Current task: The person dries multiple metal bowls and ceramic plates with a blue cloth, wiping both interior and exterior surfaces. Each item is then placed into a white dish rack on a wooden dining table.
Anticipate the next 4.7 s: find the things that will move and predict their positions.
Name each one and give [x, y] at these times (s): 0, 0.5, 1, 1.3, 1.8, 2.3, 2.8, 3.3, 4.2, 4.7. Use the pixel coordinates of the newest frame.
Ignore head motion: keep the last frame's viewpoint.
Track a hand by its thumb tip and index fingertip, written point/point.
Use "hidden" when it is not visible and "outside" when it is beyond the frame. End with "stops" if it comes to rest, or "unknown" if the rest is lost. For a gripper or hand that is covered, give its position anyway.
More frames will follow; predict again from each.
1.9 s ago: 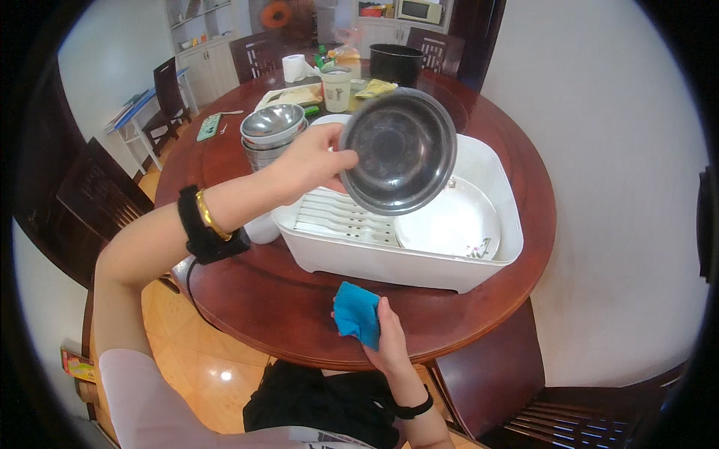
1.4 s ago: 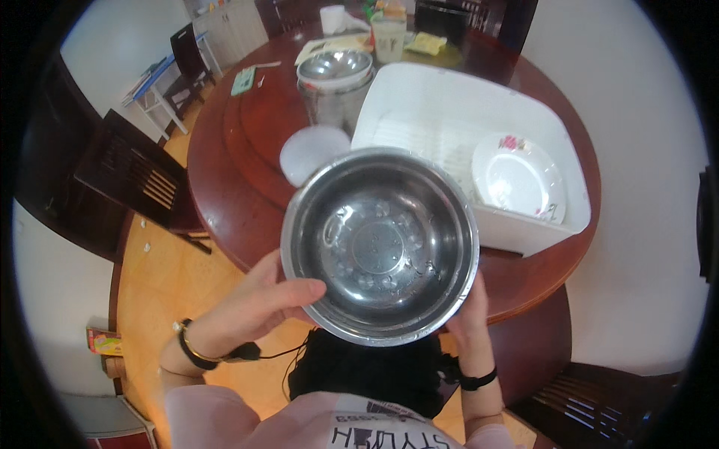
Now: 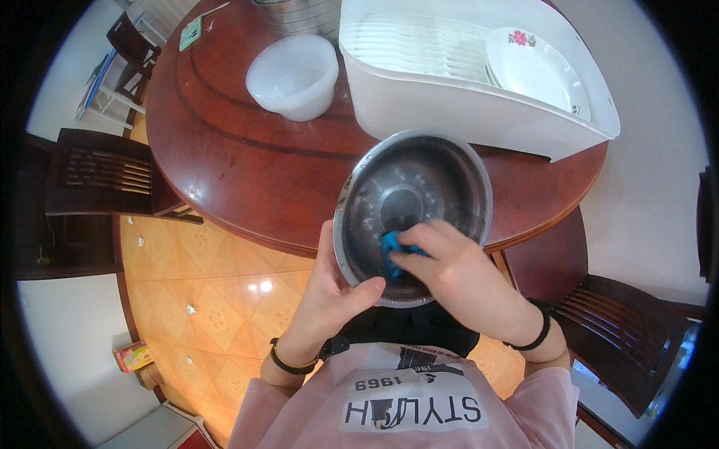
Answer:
stainless steel bowl: [412, 217] [423, 234] [412, 217] [430, 227] [408, 221] [395, 218] [376, 257] [383, 182] [379, 183] [361, 194]
blue cloth: [394, 253] [402, 195] [393, 246] [374, 230] [413, 216] [390, 267] [471, 310] [475, 171] [362, 252] [467, 174]
left hand: [382, 282]/[358, 220] [401, 292]/[375, 222] [383, 288]/[354, 221] [394, 295]/[370, 226] [388, 290]/[350, 217] [358, 280]/[326, 205] [266, 210]/[334, 158] [293, 196]/[311, 173] [305, 251]/[308, 223] [279, 269]/[280, 226]
right hand: [422, 275]/[403, 254] [430, 221]/[418, 193] [417, 271]/[404, 253] [399, 262]/[387, 238] [431, 244]/[424, 222] [405, 285]/[387, 266] [424, 336]/[419, 310] [481, 171]/[454, 139] [376, 269]/[344, 250] [455, 211]/[464, 162]

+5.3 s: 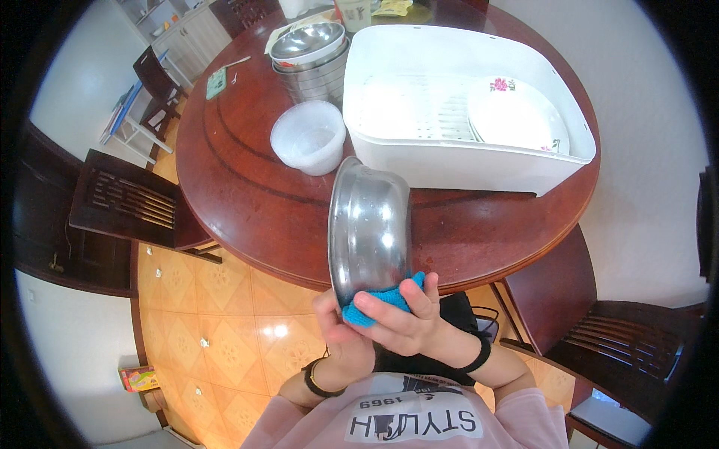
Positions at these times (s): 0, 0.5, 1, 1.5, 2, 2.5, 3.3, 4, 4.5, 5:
stainless steel bowl: [370, 233] [380, 222] [399, 271] [425, 268] [453, 262] [391, 251] [234, 146] [249, 140] hidden hidden
blue cloth: [380, 302] [375, 260] [418, 194] [381, 220] [361, 272] [406, 337] [421, 267] [435, 247] [460, 232] [454, 230]
left hand: [342, 341]/[343, 280] [352, 337]/[361, 297] [359, 350]/[369, 331] [414, 353]/[417, 337] [419, 327]/[428, 332] [373, 312]/[383, 316] [233, 178]/[233, 171] [245, 179]/[246, 167] [351, 92]/[359, 74] [472, 110]/[456, 119]
right hand: [357, 323]/[348, 314] [385, 287]/[361, 258] [437, 203]/[404, 183] [422, 228]/[382, 222] [453, 251]/[402, 250] [414, 265]/[380, 272] [437, 227]/[398, 251] [435, 242]/[416, 222] [463, 224]/[452, 208] [454, 224]/[447, 208]

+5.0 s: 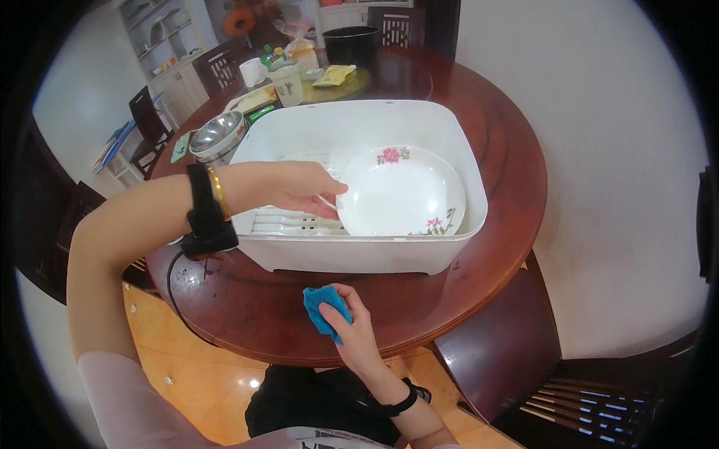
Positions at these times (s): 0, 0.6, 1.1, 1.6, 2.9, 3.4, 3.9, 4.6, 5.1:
blue cloth: [326, 310] [327, 312] [326, 313] [337, 312] [303, 330] [251, 339] [303, 359] [305, 306] [253, 348]
white plate with pink flowers: [401, 194] [384, 188] [283, 154] [223, 138] [278, 339] stops
left hand: [349, 189]/[343, 199] [340, 178]/[336, 170] [249, 162]/[263, 139] [197, 150]/[200, 109] [248, 350]/[258, 329] [235, 342]/[249, 324] [237, 344]/[249, 325] [238, 345]/[251, 325] [232, 342]/[247, 323]
right hand: [322, 305]/[324, 288] [324, 307]/[324, 289] [320, 309]/[322, 293] [333, 306]/[337, 291] [316, 350]/[305, 328] [274, 371]/[253, 342] [321, 391]/[307, 361] [324, 336]/[314, 304] [274, 377]/[251, 348]

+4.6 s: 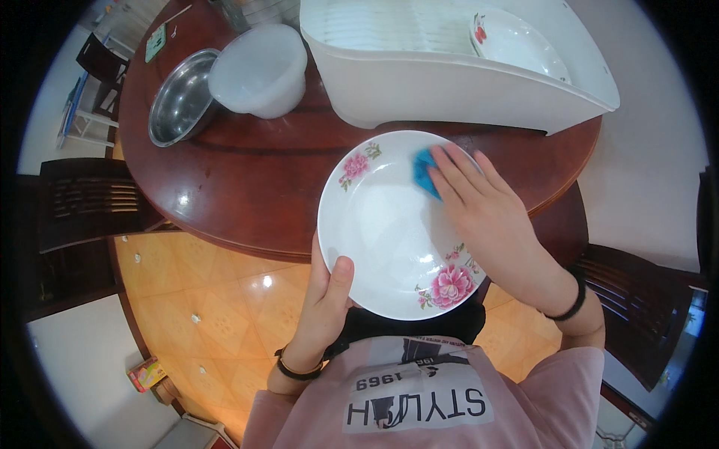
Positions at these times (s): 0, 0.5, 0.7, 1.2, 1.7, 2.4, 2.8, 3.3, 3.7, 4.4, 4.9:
blue cloth: [428, 171] [365, 249] [374, 184] [404, 274] [508, 287] [419, 92] [278, 253] [340, 173] [264, 285] [403, 103] [352, 255]
white plate with pink flowers: [408, 224] [405, 220] [407, 221] [404, 220] [384, 227] [278, 172] [260, 165] [256, 174] [256, 169] [275, 206] [228, 169]
left hand: [340, 252]/[337, 217] [333, 250]/[331, 216] [338, 248]/[334, 212] [332, 248]/[332, 214] [262, 231]/[300, 175] [213, 284]/[200, 207] [223, 292]/[197, 224] [226, 297]/[195, 234] [244, 312]/[211, 252] [244, 359]/[201, 275] [203, 339]/[185, 251]
right hand: [459, 209]/[441, 167] [404, 283]/[364, 251] [414, 220]/[385, 178] [433, 304]/[415, 277] [448, 301]/[451, 273] [412, 131]/[425, 82] [316, 289]/[264, 284] [371, 221]/[329, 190] [292, 328]/[251, 337] [428, 146]/[398, 92] [343, 283]/[320, 284]

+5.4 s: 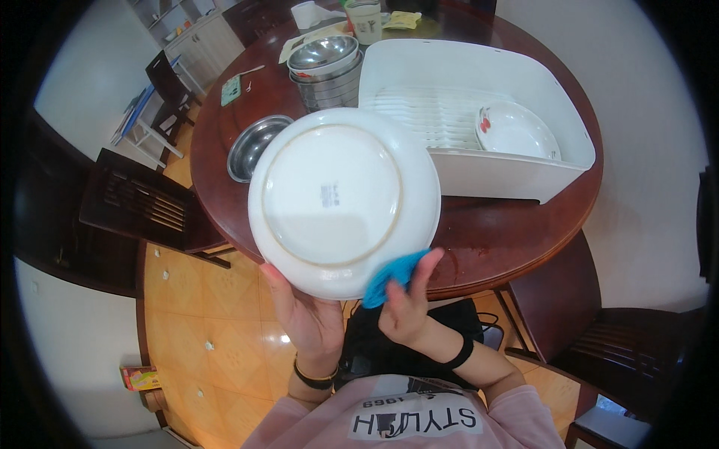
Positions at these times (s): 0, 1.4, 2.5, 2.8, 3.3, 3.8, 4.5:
blue cloth: [393, 277] [438, 254] [432, 258] [451, 239] [457, 231] stops
white plate with pink flowers: [344, 203] [224, 133] [260, 142] [258, 139] hidden hidden hidden
white plate with red cherries: [517, 132] [517, 132] [517, 132] [517, 132] [517, 132] [513, 137] [536, 120]
left hand: [258, 271]/[280, 228] [233, 216]/[214, 187] [262, 183]/[263, 163] [262, 171]/[257, 147] [444, 89]/[433, 96] [482, 139]/[457, 142] [514, 97]/[513, 80]
right hand: [378, 289]/[379, 274] [454, 259]/[440, 246] [445, 268]/[430, 246] [463, 248]/[452, 227] [469, 243]/[458, 215] stops

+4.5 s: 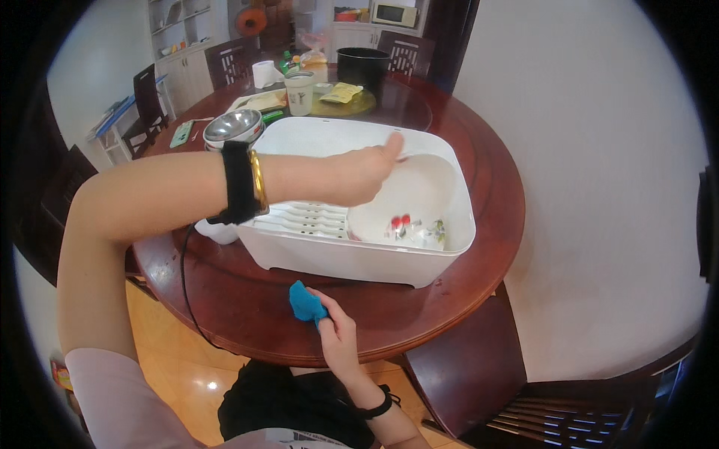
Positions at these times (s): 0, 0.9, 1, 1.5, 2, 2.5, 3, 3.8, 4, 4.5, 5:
blue cloth: [307, 303] [347, 310] [344, 299] [279, 307] [250, 337] [300, 327] [253, 290] [253, 357] [243, 352] [277, 289] [245, 267]
white plate with red cherries: [402, 202] [216, 283] [227, 308] [267, 326] [266, 324] [265, 325] [264, 323] [261, 324] [241, 317] [202, 284] [170, 272]
left hand: [380, 179]/[388, 160] [178, 295]/[188, 255] [193, 324]/[196, 284] [231, 331]/[240, 304] [229, 322]/[234, 294] [231, 325]/[235, 296] [226, 317]/[235, 293] [210, 307]/[236, 301] [188, 296]/[219, 284] [155, 305]/[182, 269] [142, 318]/[154, 280]
right hand: [323, 319]/[309, 290] [341, 314]/[335, 290] [349, 314]/[345, 288] [302, 323]/[287, 302] [265, 373]/[249, 345] [311, 364]/[300, 335] [269, 327]/[255, 297] [262, 382]/[250, 360] [249, 372]/[245, 352] [251, 298]/[263, 262] [244, 302]/[237, 270]

